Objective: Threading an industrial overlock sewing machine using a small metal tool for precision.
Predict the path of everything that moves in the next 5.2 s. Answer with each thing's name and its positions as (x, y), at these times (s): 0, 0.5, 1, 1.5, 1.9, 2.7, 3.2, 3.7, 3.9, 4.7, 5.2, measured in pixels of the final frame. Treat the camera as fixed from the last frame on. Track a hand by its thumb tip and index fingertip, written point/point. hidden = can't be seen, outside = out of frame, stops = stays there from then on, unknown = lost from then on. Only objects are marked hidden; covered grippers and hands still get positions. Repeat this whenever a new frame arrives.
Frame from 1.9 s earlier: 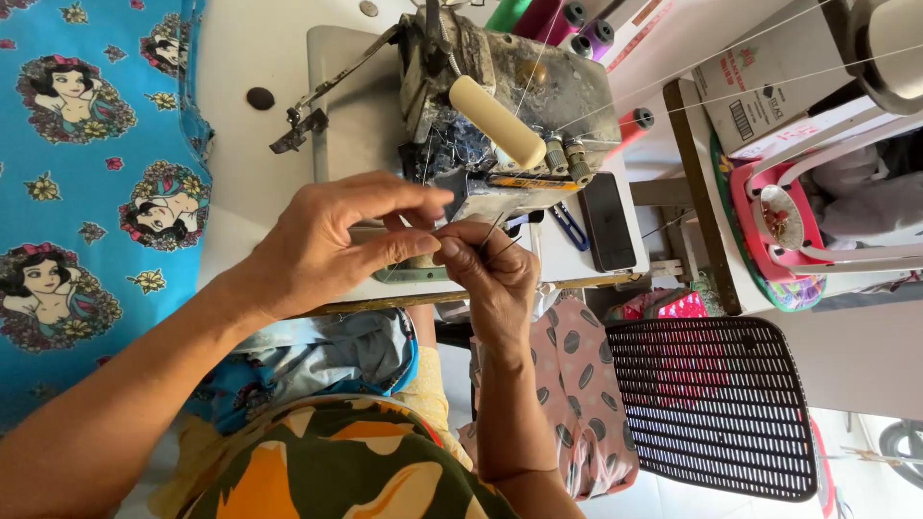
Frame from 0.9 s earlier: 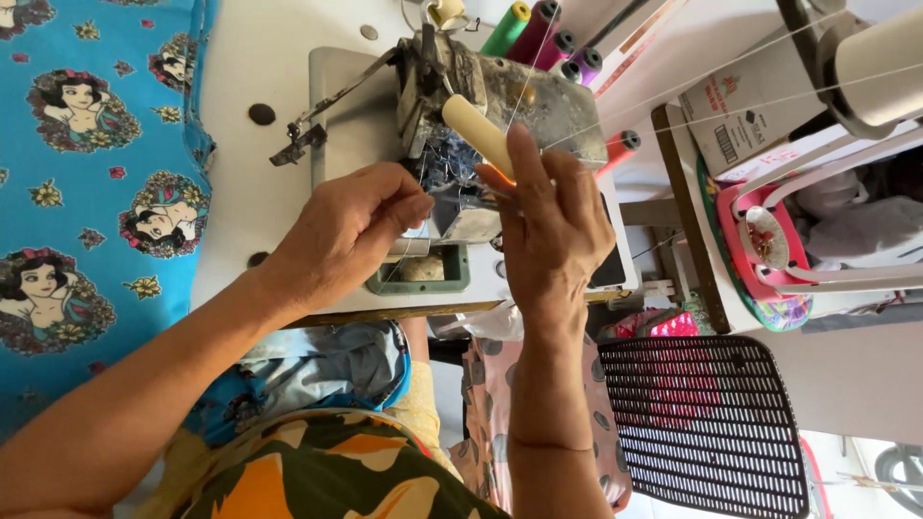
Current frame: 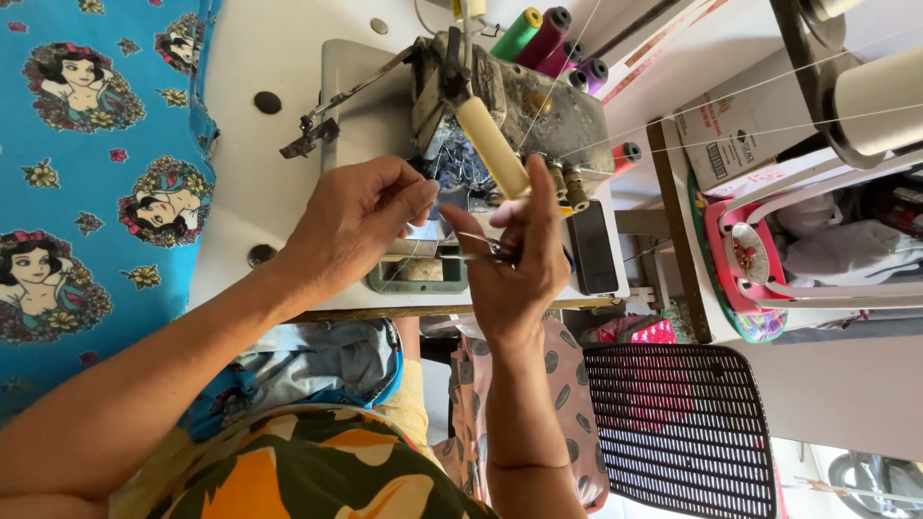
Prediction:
metal tweezers: (483, 241) (500, 255) (459, 239) (476, 219) (483, 275) (474, 240) (471, 233) (471, 243) (477, 260) (475, 247) (474, 262)
cream cylindrical sewing lamp on a bent arm: (492, 147) (524, 137) (524, 137) (524, 137) (501, 175) (484, 162) (493, 166) (493, 166) (471, 185) (490, 186) (500, 181)
white thread strand: (415, 249) (421, 237) (446, 219) hidden hidden hidden hidden hidden hidden hidden (444, 192)
left hand: (429, 186)/(426, 216) (434, 182)/(430, 209) (436, 194)/(435, 218) (508, 179)/(574, 87) (512, 190)/(561, 167) (459, 131)/(508, 179) (454, 134)/(502, 177) (451, 139)/(509, 179) (470, 160)/(463, 189) (447, 151)/(525, 165) (441, 182)/(438, 196)
right hand: (456, 208)/(540, 168) (473, 277)/(479, 251) (454, 249)/(453, 236) (466, 230)/(452, 240) (464, 222)/(445, 241) (463, 213)/(444, 228) (462, 208)/(440, 221) (462, 216)/(442, 232) (459, 220)/(439, 240) (461, 221)/(441, 241) (455, 234)/(443, 260)

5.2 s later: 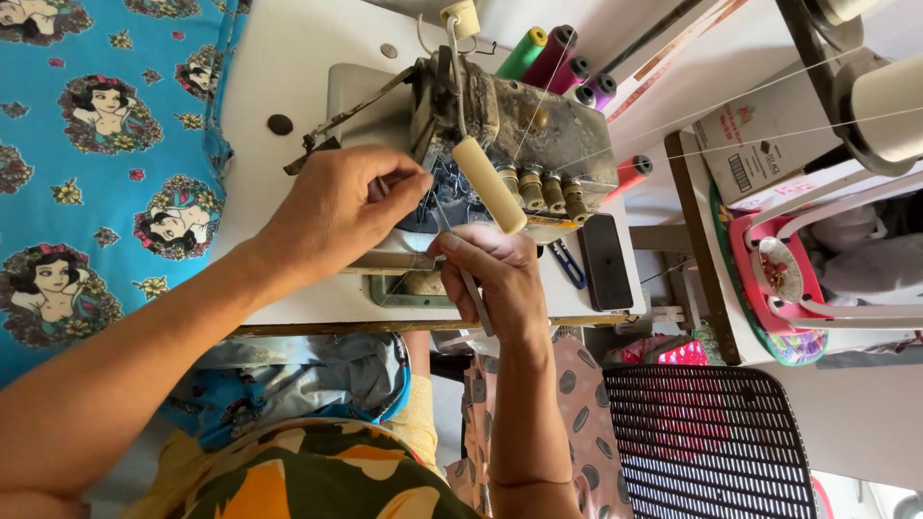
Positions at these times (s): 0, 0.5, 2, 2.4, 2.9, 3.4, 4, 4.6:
metal tweezers: (461, 264) (451, 237) (463, 243) stops
left hand: (426, 185)/(426, 200) (432, 179)/(433, 189) (349, 175)/(344, 211) (349, 173)/(347, 205) stops
right hand: (442, 236)/(431, 262) (442, 251)/(438, 288) (448, 214)/(430, 220) stops

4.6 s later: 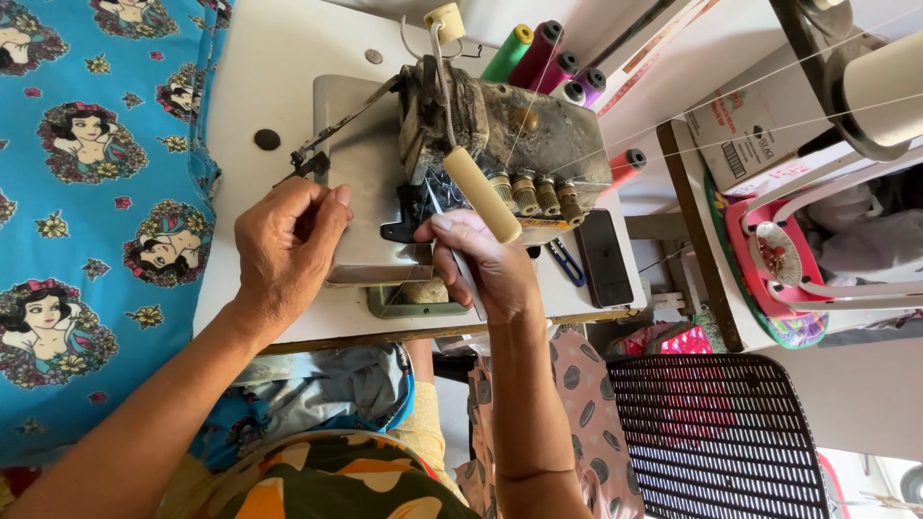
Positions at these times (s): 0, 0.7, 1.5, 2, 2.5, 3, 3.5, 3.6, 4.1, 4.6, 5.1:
metal tweezers: (454, 249) (455, 249) (464, 252) (474, 251) (454, 266) (471, 322) (469, 271) (467, 266) (458, 248) (483, 252) (488, 262)
white thread strand: hidden hidden hidden hidden hidden (453, 222) (445, 197) (443, 194) (442, 178) (437, 188) (445, 196)
left hand: (337, 191)/(338, 222) (341, 191)/(341, 223) (351, 189)/(349, 218) (385, 220)/(380, 224) (427, 223)/(432, 242) (461, 218)/(452, 260) (386, 182)/(403, 222) (382, 182)/(400, 220) (380, 178)/(397, 215) (377, 176)/(395, 212) (393, 179)/(407, 214)
right hand: (440, 219)/(419, 227) (442, 216)/(424, 225) (449, 209)/(430, 220) (456, 226)/(451, 272) (472, 291)/(483, 244) (440, 274)/(458, 271) (447, 210)/(461, 217) (445, 204)/(459, 211) (441, 186)/(451, 195) (459, 198)/(460, 209) (464, 211)/(473, 223)

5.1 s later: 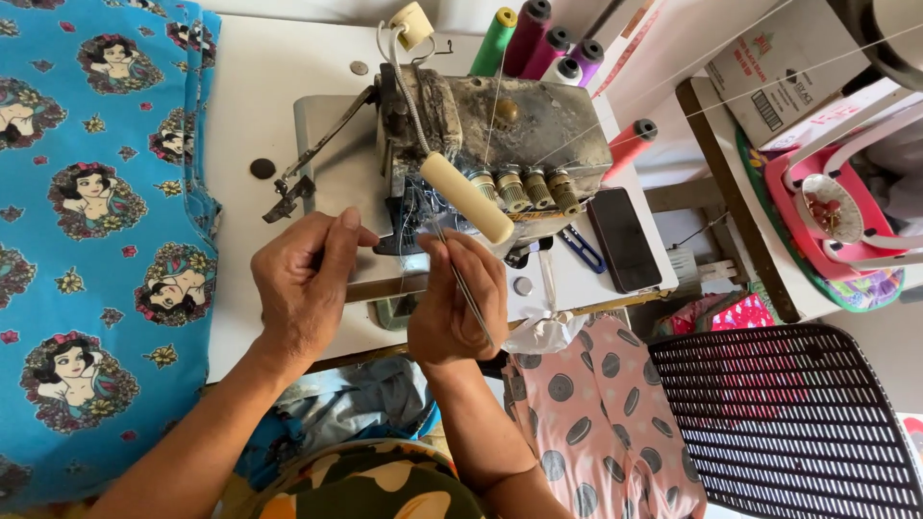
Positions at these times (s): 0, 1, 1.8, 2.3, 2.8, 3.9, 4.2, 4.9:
metal tweezers: (463, 285) (456, 270) (489, 256) (497, 261) (499, 257) (488, 256) (480, 258) (477, 268)
left hand: (355, 213)/(379, 244) (348, 206)/(373, 239) (359, 214)/(382, 243) (447, 199)/(511, 176) (442, 178)/(476, 172) (430, 174)/(470, 177) (428, 174)/(466, 173) (426, 165)/(465, 169)
right hand: (430, 236)/(443, 246) (425, 227)/(429, 236) (463, 228)/(464, 234) (469, 236)/(480, 240) (476, 242)/(460, 239) (460, 232)/(459, 269) (461, 228)/(456, 245) (455, 232)/(463, 246)

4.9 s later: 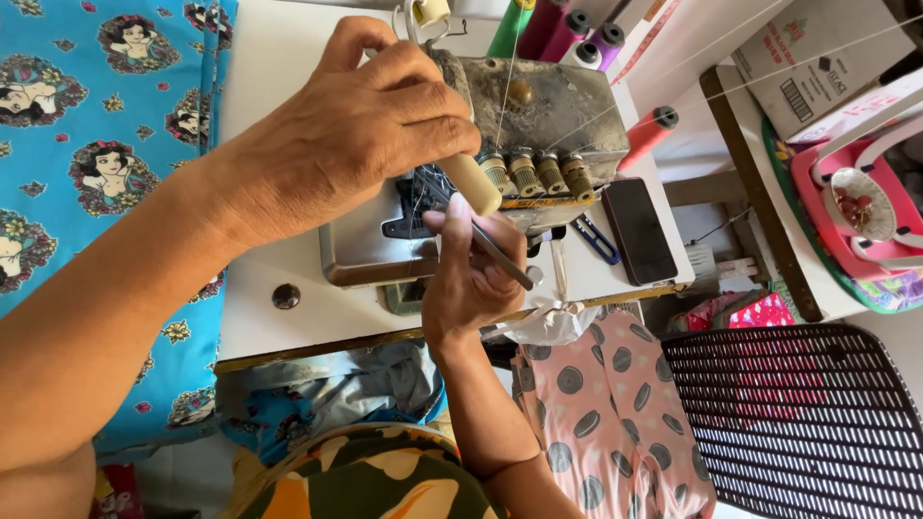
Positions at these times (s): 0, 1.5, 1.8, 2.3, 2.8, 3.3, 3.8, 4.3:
metal tweezers: (483, 241) (488, 238) (487, 240) (487, 240) (479, 255) (436, 222) (480, 233) (455, 236)
left hand: (433, 133)/(473, 136) (429, 129)/(482, 131) (431, 133)/(481, 132) (424, 127)/(482, 129) (433, 137)/(481, 126) (438, 112)/(465, 127) (425, 121)/(470, 118) (424, 122)/(472, 114)
right hand: (461, 203)/(469, 219) (470, 205)/(474, 213) (464, 207)/(471, 212) (462, 208)/(473, 214) (454, 210)/(465, 215) (422, 171)/(421, 184) (468, 209)/(471, 212) (432, 189)/(437, 198)

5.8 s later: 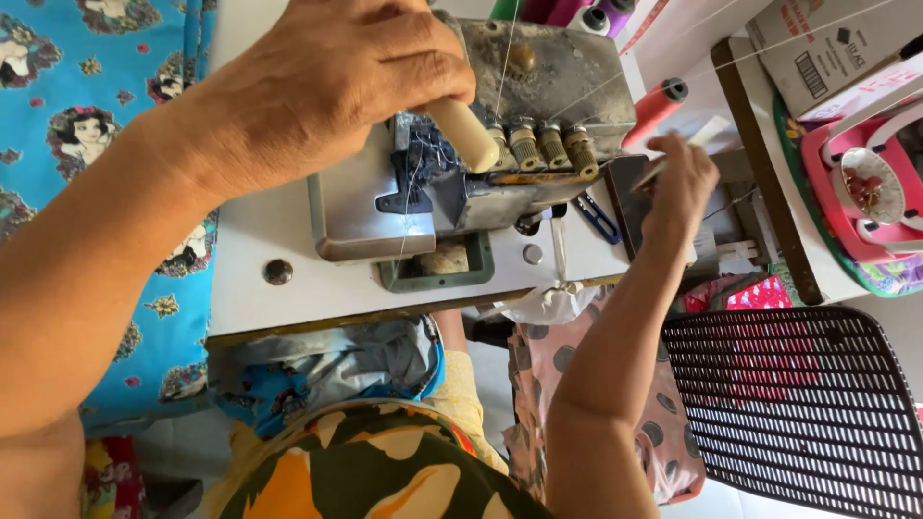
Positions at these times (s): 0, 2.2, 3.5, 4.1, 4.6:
metal tweezers: (672, 156) (500, 257) (450, 210) (438, 191) (438, 193)
cream cylindrical sewing lamp on a bent arm: (460, 128) (480, 123) (479, 118) (476, 126) (476, 127)
left hand: (421, 72)/(464, 79) (416, 69)/(449, 102) (436, 68)/(476, 84) stops
right hand: (666, 140)/(646, 149) (477, 254)/(497, 256) (459, 244)/(456, 217) (450, 218)/(440, 215) (453, 216)/(437, 225)

